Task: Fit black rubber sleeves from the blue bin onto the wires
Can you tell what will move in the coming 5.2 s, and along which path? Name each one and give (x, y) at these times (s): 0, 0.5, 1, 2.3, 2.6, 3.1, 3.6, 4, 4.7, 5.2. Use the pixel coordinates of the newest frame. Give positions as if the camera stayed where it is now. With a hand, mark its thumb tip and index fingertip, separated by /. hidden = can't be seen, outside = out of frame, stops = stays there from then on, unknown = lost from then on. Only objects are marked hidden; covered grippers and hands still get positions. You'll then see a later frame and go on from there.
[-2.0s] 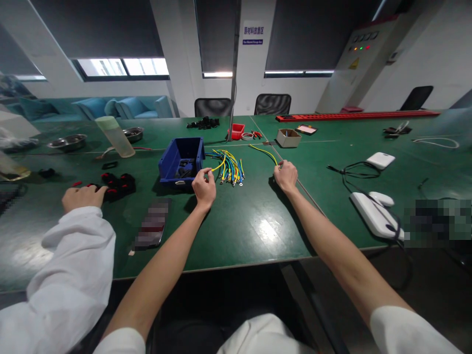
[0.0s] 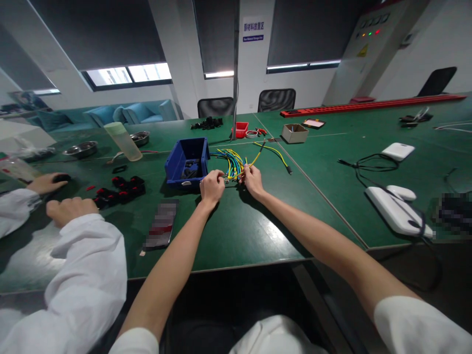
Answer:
yellow wire with black-sleeved end: (253, 162) (252, 163) (252, 163) (251, 162) (253, 164) (257, 161) (260, 164) (259, 164) (266, 162) (268, 162)
black rubber sleeve: hidden hidden hidden hidden (194, 168) (205, 171) (223, 178) (223, 181) (224, 181) (227, 182)
left hand: (219, 179)/(224, 177) (201, 170)/(200, 170) (208, 170)/(198, 179) (200, 173)/(202, 171) (192, 171)/(194, 163) (205, 167)/(209, 170) (222, 181)/(223, 175) (219, 184)/(220, 171) (223, 182)/(227, 182) (231, 185)/(231, 181)
right hand: (245, 164)/(243, 171) (245, 165)/(242, 172) (245, 165)/(242, 172) (242, 167)/(241, 173) (236, 172)/(240, 174) (244, 166)/(246, 169) (241, 172)/(249, 169) (244, 173)/(247, 171) stops

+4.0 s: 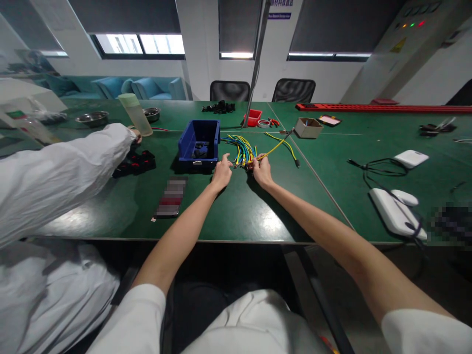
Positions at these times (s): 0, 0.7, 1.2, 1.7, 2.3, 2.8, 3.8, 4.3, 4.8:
left hand: (227, 167)/(229, 154) (231, 165)/(235, 166) (239, 169)/(239, 166) (241, 174)/(241, 170) (237, 165)/(238, 168) (238, 169)/(238, 168) stops

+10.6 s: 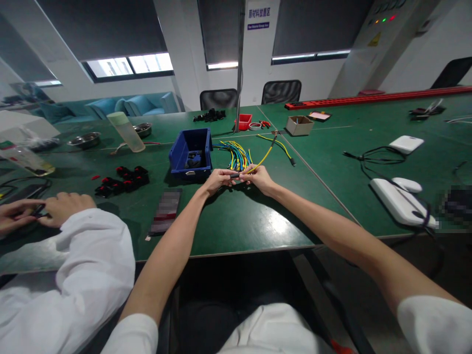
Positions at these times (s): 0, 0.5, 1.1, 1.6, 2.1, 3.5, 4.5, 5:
right hand: (239, 177)/(244, 174) (242, 175)/(245, 173) (241, 177)/(242, 175) (241, 173)/(244, 173) (241, 173)/(243, 173) (239, 176)/(242, 175) (239, 177)/(242, 169) (241, 174)/(244, 162)

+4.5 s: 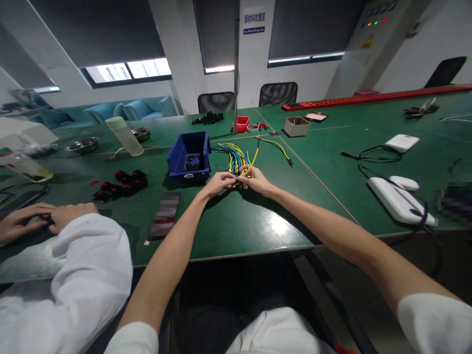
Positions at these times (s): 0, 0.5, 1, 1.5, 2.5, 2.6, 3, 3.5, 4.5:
yellow wire with black-sleeved end: (254, 159) (258, 155) (249, 153) (260, 146) (268, 145) (270, 145) (281, 139) (279, 145) (278, 143)
left hand: (237, 182)/(238, 181) (233, 177)/(234, 178) (238, 177)/(238, 178) (233, 180)/(232, 169) (228, 175)/(230, 175) (228, 175)/(230, 174) (228, 177)/(230, 176) (229, 175)/(229, 176) (224, 178)/(226, 177)
right hand: (237, 179)/(240, 171) (239, 176)/(242, 164) (239, 175)/(240, 164) (254, 164)/(258, 151) (273, 158)/(271, 154) (276, 156)/(273, 153) (287, 152)/(286, 148) (292, 157)/(291, 154) (292, 153)/(291, 153)

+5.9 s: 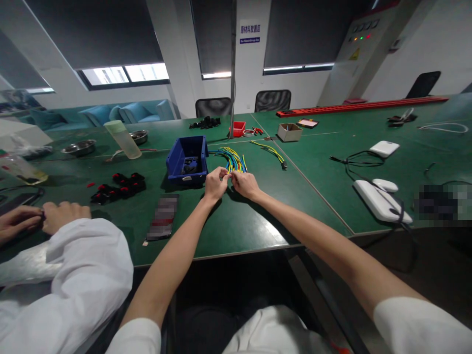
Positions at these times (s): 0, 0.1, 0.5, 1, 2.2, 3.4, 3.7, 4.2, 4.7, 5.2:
yellow wire with metal terminal: (228, 159) (229, 160) (231, 166) (236, 170) (243, 151) (242, 150) (242, 150) (242, 152) (246, 148) (251, 149)
left hand: (229, 176)/(228, 175) (231, 176)/(229, 176) (238, 180)/(236, 181) (245, 189)/(238, 192) (203, 169)/(199, 175) (198, 167)/(195, 162) (198, 165)/(195, 164) (201, 169)/(198, 174) (200, 168)/(197, 169) (201, 169)/(197, 175)
right hand: (232, 178)/(230, 177) (235, 175)/(231, 175) (235, 168)/(233, 178) (233, 171)/(232, 176) (241, 167)/(240, 173) (241, 167)/(241, 174) (240, 167)/(240, 174) (240, 168)/(240, 174) (243, 165)/(242, 169) (241, 168)/(245, 168)

